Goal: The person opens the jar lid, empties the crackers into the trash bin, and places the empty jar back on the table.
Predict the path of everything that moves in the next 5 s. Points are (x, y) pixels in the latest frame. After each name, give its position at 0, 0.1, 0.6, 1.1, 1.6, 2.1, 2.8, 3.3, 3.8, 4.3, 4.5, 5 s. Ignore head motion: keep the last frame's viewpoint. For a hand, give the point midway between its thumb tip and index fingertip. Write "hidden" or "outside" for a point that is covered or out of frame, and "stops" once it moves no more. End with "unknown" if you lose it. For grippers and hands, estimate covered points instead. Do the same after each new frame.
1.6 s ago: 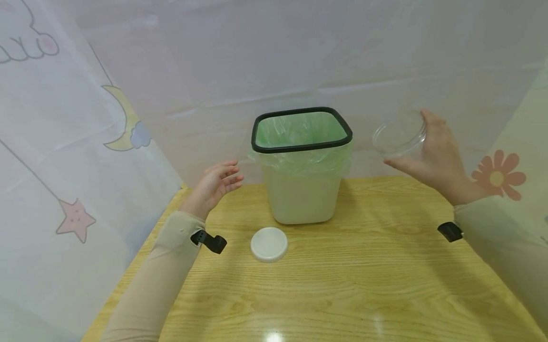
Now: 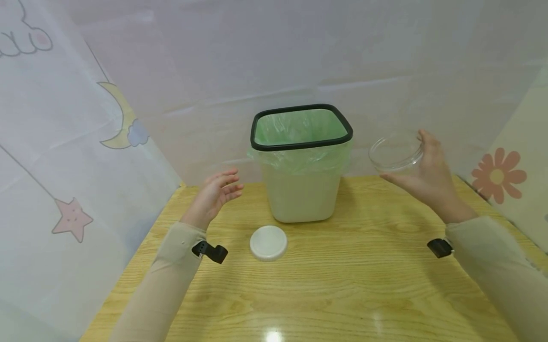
clear plastic jar: (397, 163) (397, 164) (398, 168) (396, 175) (395, 180) (389, 189) (380, 198) (375, 201) (368, 207) (364, 213) (361, 214) (356, 219)
left hand: (240, 173) (240, 173) (241, 175) (239, 179) (238, 182) (238, 184) (238, 187) (238, 189) stops
right hand: (410, 154) (410, 155) (411, 158) (410, 163) (408, 169) (402, 178) (395, 188) (389, 192) (382, 198) (377, 204) (374, 205) (368, 211)

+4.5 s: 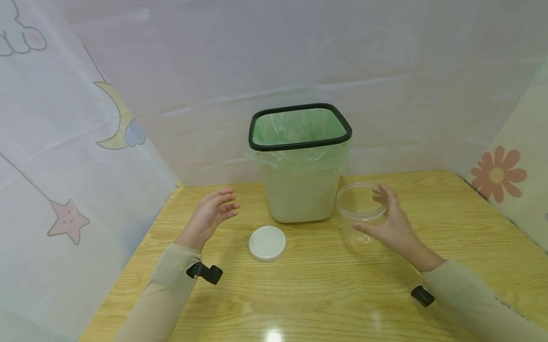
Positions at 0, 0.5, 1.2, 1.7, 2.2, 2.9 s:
clear plastic jar: (360, 214) (356, 219) (344, 230) (341, 233) (344, 233) (350, 236)
right hand: (374, 205) (367, 210) (357, 221) (352, 226) (355, 225) (365, 230)

